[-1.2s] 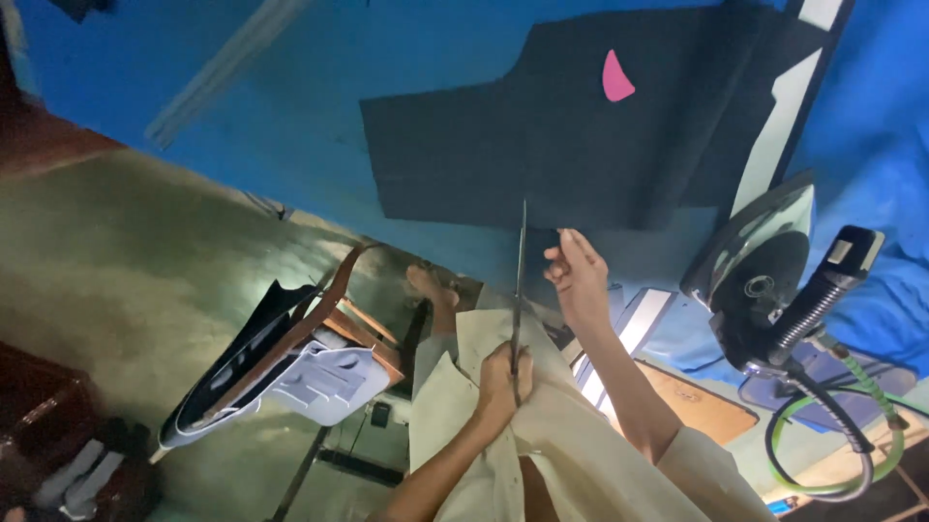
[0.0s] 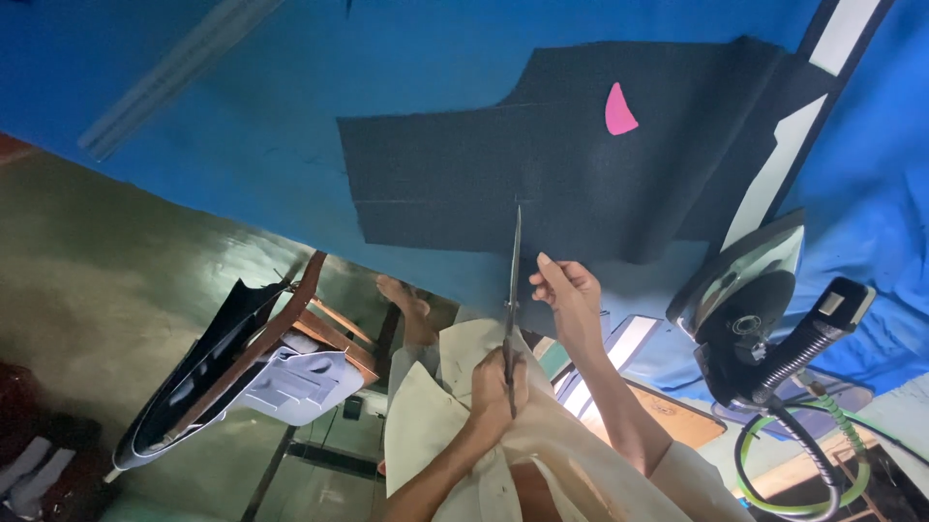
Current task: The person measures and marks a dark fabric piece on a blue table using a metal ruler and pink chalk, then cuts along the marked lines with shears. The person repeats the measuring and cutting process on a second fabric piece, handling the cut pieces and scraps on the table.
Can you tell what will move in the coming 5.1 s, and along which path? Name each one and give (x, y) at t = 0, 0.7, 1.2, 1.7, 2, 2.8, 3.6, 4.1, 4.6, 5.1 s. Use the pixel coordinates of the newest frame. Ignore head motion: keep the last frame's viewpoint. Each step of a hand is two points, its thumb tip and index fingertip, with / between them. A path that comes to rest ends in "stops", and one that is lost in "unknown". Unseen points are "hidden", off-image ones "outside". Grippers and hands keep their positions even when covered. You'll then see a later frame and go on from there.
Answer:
large metal shears: (512, 304) (517, 262) (517, 224) (481, 245) (329, 224) (378, 228) (373, 200) (279, 21) (259, 25) (259, 25)
large dark fabric panel: (598, 157) (603, 162) (609, 170) (636, 157) (648, 156) (615, 188) stops
dark fabric piece with pointed curved corner: hidden hidden hidden hidden (438, 185) (452, 176) (437, 141) stops
dark rectangular fabric strip: hidden hidden hidden hidden hidden (468, 268) (476, 251) (432, 279) (419, 233) (420, 181)
left hand: (522, 356)/(518, 370) (528, 311)/(525, 343) (531, 274)/(529, 308) (481, 330)/(478, 346) (332, 291)/(308, 309) (319, 262)/(282, 270) (328, 226)/(291, 232) (247, 146)/(234, 107) (370, 240)/(377, 231) (355, 182)/(316, 185)
right hand: (542, 260)/(540, 272) (542, 257)/(540, 269) (542, 262)/(539, 270) (569, 247)/(573, 248) (577, 211)/(634, 191) (457, 269)/(481, 251) (494, 257)/(537, 273) (451, 297)/(482, 301) (429, 278)/(476, 240) (484, 177)/(509, 191)

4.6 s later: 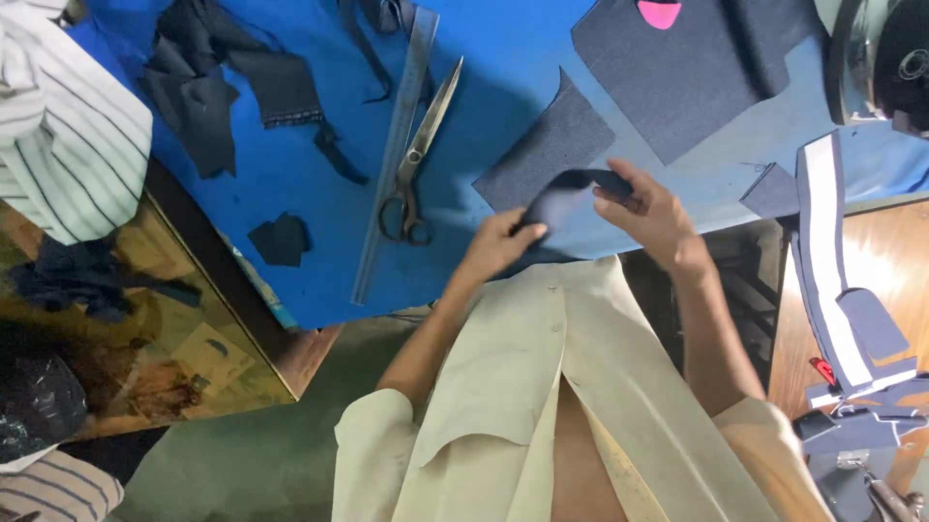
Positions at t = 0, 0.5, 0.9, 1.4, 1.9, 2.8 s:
dark rectangular fabric strip: (566, 191) (543, 170) (546, 167) (546, 166) (552, 162) (558, 172)
left hand: (540, 227)/(540, 221) (506, 203)/(487, 223) (504, 212)/(491, 233) (504, 214)/(494, 227) (479, 214)/(500, 206) (485, 213)/(501, 209)
right hand: (593, 202)/(605, 162) (581, 132)/(606, 129) (589, 132)/(607, 118) (585, 128)/(609, 124) (560, 188)/(545, 188) (572, 184)/(555, 174)

